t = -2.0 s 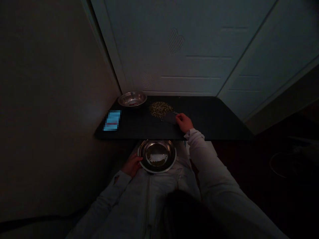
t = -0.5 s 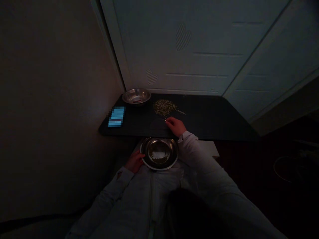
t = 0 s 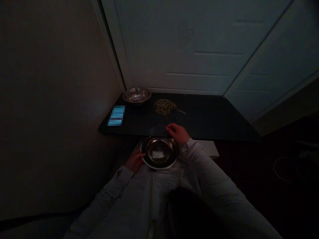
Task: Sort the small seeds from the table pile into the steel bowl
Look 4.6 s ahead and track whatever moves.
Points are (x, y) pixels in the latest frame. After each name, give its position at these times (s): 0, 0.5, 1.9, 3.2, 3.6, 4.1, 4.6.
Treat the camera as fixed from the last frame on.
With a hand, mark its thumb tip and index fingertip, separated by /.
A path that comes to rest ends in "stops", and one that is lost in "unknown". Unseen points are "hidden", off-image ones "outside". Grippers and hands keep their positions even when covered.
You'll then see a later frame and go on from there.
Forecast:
translucent plastic scraper: (159, 131) (172, 117) (174, 117) (173, 116) (170, 116) stops
right hand: (167, 129)/(165, 129) (177, 116)/(176, 116) (179, 118)/(178, 117) (178, 118)/(177, 117) (176, 117)/(175, 116) stops

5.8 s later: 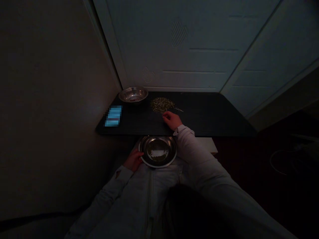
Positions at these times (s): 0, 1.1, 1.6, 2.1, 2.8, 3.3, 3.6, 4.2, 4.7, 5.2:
translucent plastic scraper: (157, 116) (160, 117) (162, 120) (157, 122) (157, 122) (154, 129) (156, 128) (152, 117) (155, 119) (161, 123)
right hand: (163, 118)/(162, 116) (166, 117)/(164, 116) (169, 122)/(169, 121) (165, 124)/(164, 123) (165, 123)/(164, 122) (161, 130)/(159, 129) (164, 128)/(163, 127) (161, 117)/(159, 116) (164, 121)/(161, 121) (170, 122)/(167, 122)

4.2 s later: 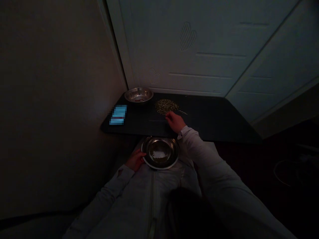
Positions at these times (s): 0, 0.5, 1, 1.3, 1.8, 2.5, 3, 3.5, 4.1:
translucent plastic scraper: (158, 118) (160, 120) (166, 125) (176, 121) (177, 128) (171, 122) (170, 122) (170, 124) (169, 125)
right hand: (166, 119)/(165, 118) (169, 123)/(166, 123) (175, 124)/(172, 124) (183, 125)/(183, 124) (181, 135)/(182, 125) (177, 126)/(175, 121) (178, 124)/(175, 122) (179, 123)/(176, 123) (177, 125)/(174, 125)

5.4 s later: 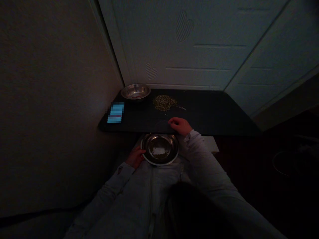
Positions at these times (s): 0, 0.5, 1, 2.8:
translucent plastic scraper: (161, 126) (171, 114) (176, 111) (172, 116)
right hand: (171, 125)/(168, 124) (179, 116)/(177, 115) (182, 111)/(180, 111) (180, 116)/(178, 116)

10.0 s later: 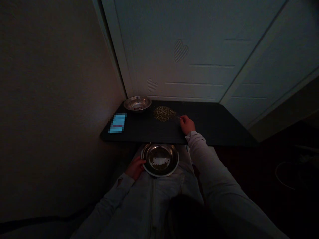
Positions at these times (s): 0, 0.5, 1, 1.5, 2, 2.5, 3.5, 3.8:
translucent plastic scraper: (175, 120) (175, 121) (176, 121) (170, 123) (168, 123) (164, 125) (160, 131) (159, 133)
right hand: (180, 119)/(179, 118) (181, 120)/(179, 119) (181, 120)/(180, 120) (175, 122)/(174, 122) (174, 122)/(172, 122) (171, 123)/(169, 124) (167, 129)/(166, 129) (166, 130)/(165, 131)

